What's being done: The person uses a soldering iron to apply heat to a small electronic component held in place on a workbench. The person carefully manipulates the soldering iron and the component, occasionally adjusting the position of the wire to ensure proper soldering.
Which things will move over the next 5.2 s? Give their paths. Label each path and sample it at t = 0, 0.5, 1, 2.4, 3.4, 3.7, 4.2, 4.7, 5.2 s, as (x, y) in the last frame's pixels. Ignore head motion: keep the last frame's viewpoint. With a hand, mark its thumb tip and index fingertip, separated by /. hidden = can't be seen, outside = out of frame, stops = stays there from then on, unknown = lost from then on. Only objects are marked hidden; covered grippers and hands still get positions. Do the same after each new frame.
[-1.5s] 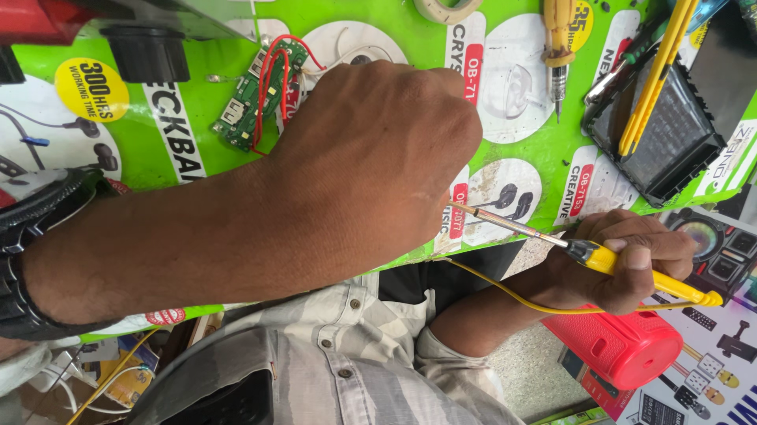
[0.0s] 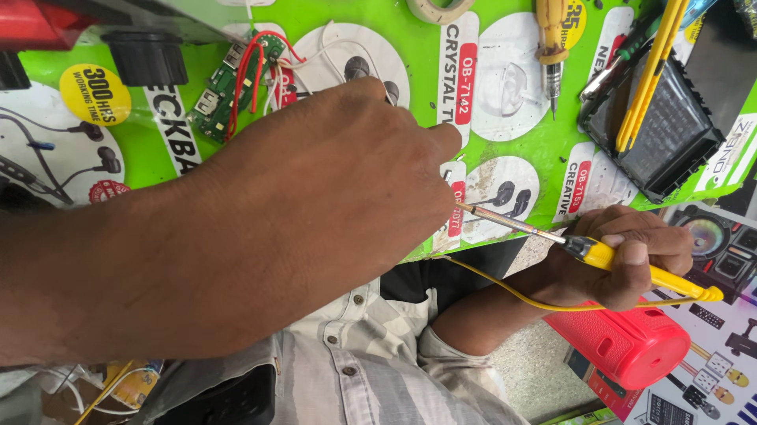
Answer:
left hand: (339, 236)/(365, 201) (325, 249)/(355, 212) (363, 236)/(370, 215) (334, 245)/(353, 217) (347, 237)/(360, 215) (353, 234)/(360, 211) (373, 213)/(364, 212) (381, 207)/(391, 196) (396, 216)/(402, 178)
right hand: (645, 244)/(629, 246) (643, 245)/(628, 246) (647, 246)/(632, 251) (648, 245)/(634, 250) (642, 244)/(626, 247) (644, 246)/(629, 251) (633, 253)/(622, 252) (629, 249)/(608, 246) (626, 243)/(607, 244)

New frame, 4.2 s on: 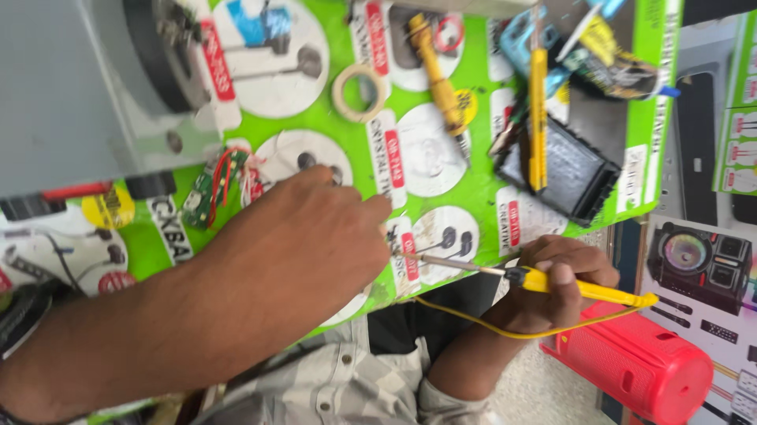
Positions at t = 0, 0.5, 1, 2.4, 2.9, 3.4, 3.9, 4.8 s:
left hand: (331, 266)/(325, 266) (338, 260)/(347, 250) (353, 266)/(357, 235) (327, 267)/(319, 263) (328, 268)/(318, 262) (330, 270)/(319, 264) (328, 270)/(322, 263) (327, 274)/(318, 269)

